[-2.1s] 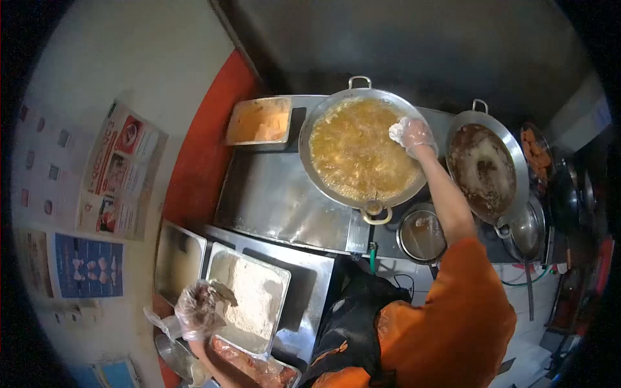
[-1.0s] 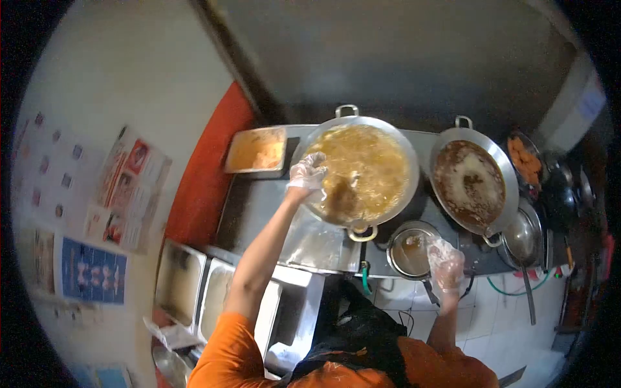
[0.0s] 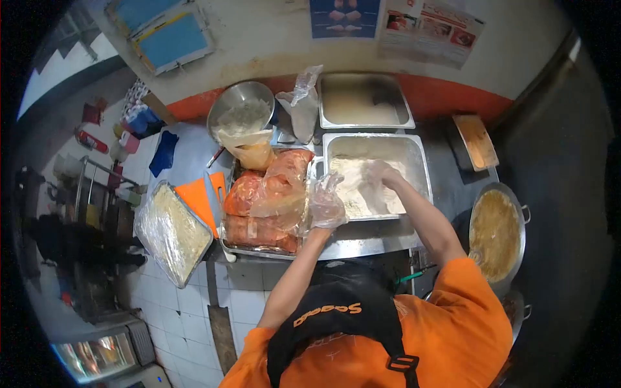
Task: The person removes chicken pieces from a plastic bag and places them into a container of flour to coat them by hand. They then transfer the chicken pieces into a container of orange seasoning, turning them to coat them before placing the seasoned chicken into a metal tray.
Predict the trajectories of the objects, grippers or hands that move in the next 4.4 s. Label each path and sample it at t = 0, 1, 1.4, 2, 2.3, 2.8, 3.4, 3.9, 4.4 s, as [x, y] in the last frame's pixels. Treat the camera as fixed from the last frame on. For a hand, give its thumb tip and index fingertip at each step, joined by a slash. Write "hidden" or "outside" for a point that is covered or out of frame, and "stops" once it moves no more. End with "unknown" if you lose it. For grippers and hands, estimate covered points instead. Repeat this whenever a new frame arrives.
right hand: [367, 171]/[367, 174] [366, 173]/[367, 171] [392, 201]/[390, 199] [359, 192]/[361, 191] [393, 185]/[388, 181] [397, 212]/[392, 210] [372, 169]/[369, 164] [359, 173]/[359, 171] [388, 175]/[389, 172]

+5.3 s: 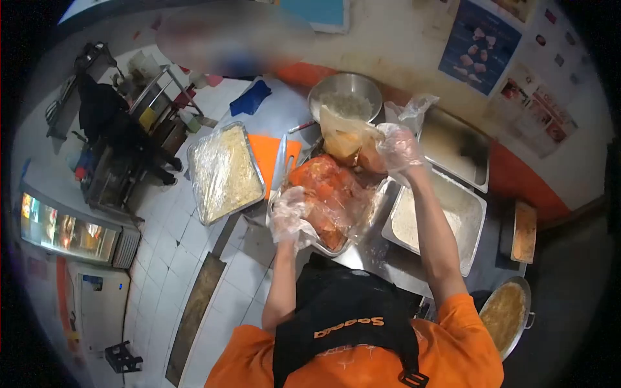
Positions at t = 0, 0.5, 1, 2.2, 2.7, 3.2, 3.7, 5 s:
clear plastic chicken bag with white label: [372, 160] [389, 162] [360, 182] [370, 182] [380, 179] [402, 195] [380, 180] [375, 190]
raw chicken piece: hidden hidden hidden [352, 168] [429, 199] [433, 219] [437, 236] [437, 236]
left hand: [300, 205]/[295, 190] [325, 177]/[350, 172] [338, 187]/[338, 176] [343, 181]/[346, 174] [346, 181]/[364, 180] [357, 186]/[372, 183] [361, 177]/[360, 167] outside/[434, 1]
right hand: [377, 142]/[379, 138] [436, 142]/[422, 141] [386, 183]/[385, 177] [386, 196]/[377, 176] [455, 213]/[454, 201] [426, 219]/[436, 189] [399, 165]/[398, 164] [390, 188]/[391, 186]

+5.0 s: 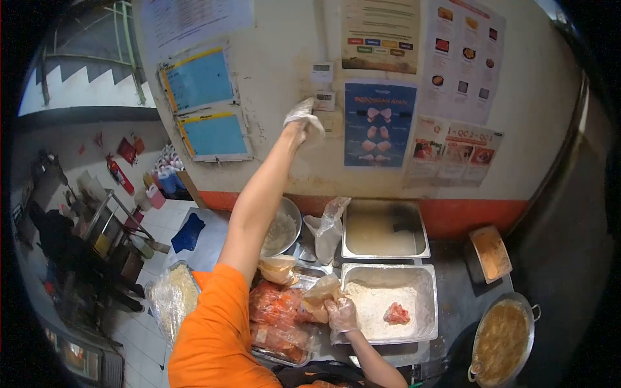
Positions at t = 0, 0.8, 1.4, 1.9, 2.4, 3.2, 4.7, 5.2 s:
clear plastic chicken bag with white label: [319, 299] [277, 303] [311, 310] [317, 312] [330, 309] [312, 285] [339, 313] [306, 342]
raw chicken piece: hidden hidden hidden hidden [301, 294] [379, 290] hidden [374, 293]
raw chicken piece: hidden hidden hidden hidden hidden hidden [390, 310] [392, 291]
left hand: [314, 99]/[318, 102] [278, 323]/[280, 315] [316, 294]/[315, 281] [337, 298]/[337, 286] [338, 298]/[337, 286] [283, 307]/[280, 294] [286, 306]/[294, 298] [295, 352]/[278, 338]
right hand: [326, 302]/[328, 298] [282, 296]/[281, 288] [331, 320]/[332, 311] [314, 317]/[314, 313] [303, 303]/[305, 297] [380, 308]/[377, 296] [371, 324]/[374, 303] [307, 347]/[305, 325]

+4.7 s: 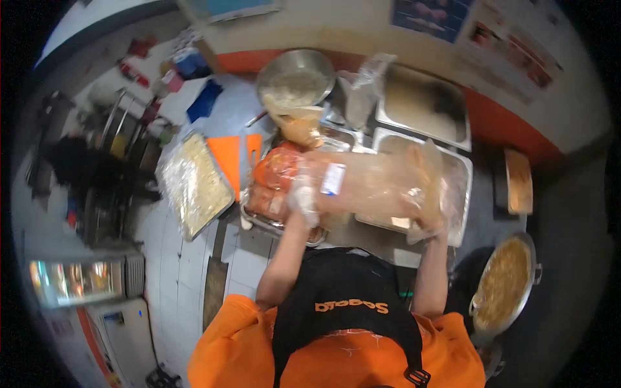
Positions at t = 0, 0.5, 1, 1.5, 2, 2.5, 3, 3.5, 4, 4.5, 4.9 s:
clear plastic chicken bag with white label: [369, 184] [326, 215] [166, 250] [156, 200] [186, 164] hidden hidden hidden hidden hidden hidden
orange-printed plastic chicken bag: [278, 169] [278, 169] [278, 169] [278, 169] [278, 169] [278, 169] [278, 169] [281, 167] [264, 171] [278, 164] [276, 164]
raw chicken piece: [419, 197] [426, 177] stops
raw chicken piece: hidden hidden hidden hidden hidden hidden hidden hidden hidden [288, 167] [312, 165]
left hand: [308, 169]/[317, 161] [312, 227]/[295, 207] [161, 261]/[163, 249] [151, 203]/[155, 200] [176, 177]/[185, 174] [165, 224]/[168, 221] [148, 220]/[154, 214] [230, 194]/[240, 190] [219, 161]/[244, 145] [250, 155]/[264, 144] [247, 153]/[267, 142]
right hand: [402, 206]/[410, 179] [327, 222]/[328, 193] [260, 211]/[255, 201] [252, 201]/[271, 187] [228, 206]/[243, 202] [270, 207]/[288, 193] [301, 209]/[316, 192] [283, 174]/[288, 165] [275, 170]/[272, 165] [287, 174]/[288, 166] [300, 170]/[312, 159]

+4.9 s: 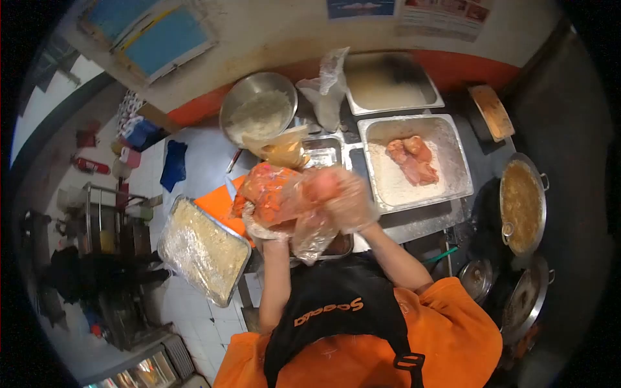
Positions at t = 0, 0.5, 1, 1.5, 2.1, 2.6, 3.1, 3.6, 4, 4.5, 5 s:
orange-printed plastic chicken bag: [278, 197] [290, 198] [267, 184] [288, 197] [272, 197] [298, 190] [334, 182] [289, 186] [282, 211] [276, 217] [291, 205]
raw chicken piece: [322, 184] [387, 152] stops
raw chicken piece: hidden hidden [291, 192] [392, 155] [396, 162] stops
raw chicken piece: hidden hidden hidden hidden [292, 208] [347, 195] [434, 172] [430, 162] stops
raw chicken piece: hidden hidden hidden hidden hidden hidden hidden hidden [309, 180] [304, 182] [408, 144]
left hand: [249, 200]/[264, 181] [243, 202]/[260, 182] [227, 197]/[247, 172] [232, 201]/[247, 177] [251, 200]/[262, 183] [245, 189]/[269, 168] [282, 178]/[298, 161] [249, 189]/[272, 167] [254, 218]/[253, 203] [242, 224]/[242, 213] [241, 210]/[245, 198]
right hand: [317, 196]/[322, 180] [339, 196]/[330, 179] [294, 203]/[287, 194] [391, 161]/[394, 144] [301, 222]/[290, 208] [350, 198]/[350, 180] [432, 176]/[448, 159] [333, 199]/[327, 191] [305, 199]/[306, 195] [303, 204]/[299, 197] [391, 153]/[398, 139]

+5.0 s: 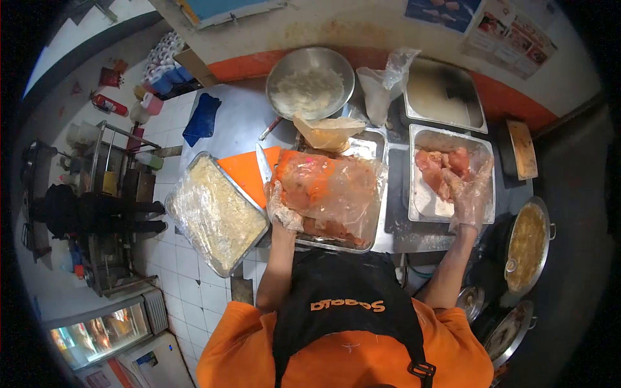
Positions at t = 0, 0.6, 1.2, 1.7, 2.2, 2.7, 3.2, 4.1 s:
orange-printed plastic chicken bag: [322, 189] [319, 180] [338, 179] [333, 177] [326, 186] [324, 183] [309, 182] [336, 185]
raw chicken piece: [458, 162] [437, 163] [437, 163] [437, 163] [437, 163] [437, 163] [437, 163] hidden
raw chicken piece: hidden [337, 190] [399, 184] [425, 169] stops
raw chicken piece: hidden hidden hidden hidden [347, 194] [346, 196] [349, 209] [442, 175]
left hand: [275, 182]/[280, 171] [276, 169]/[294, 157] [282, 164]/[298, 151] [279, 165]/[308, 148] [293, 171]/[320, 157] [289, 171]/[314, 156] [274, 170]/[295, 154] [293, 163]/[312, 151]
right hand: [447, 166]/[455, 155] [342, 188]/[343, 171] [406, 188]/[400, 178] [369, 204]/[365, 192] [340, 200]/[343, 177] [350, 211]/[347, 190] [348, 207]/[346, 200] [370, 208]/[364, 196]

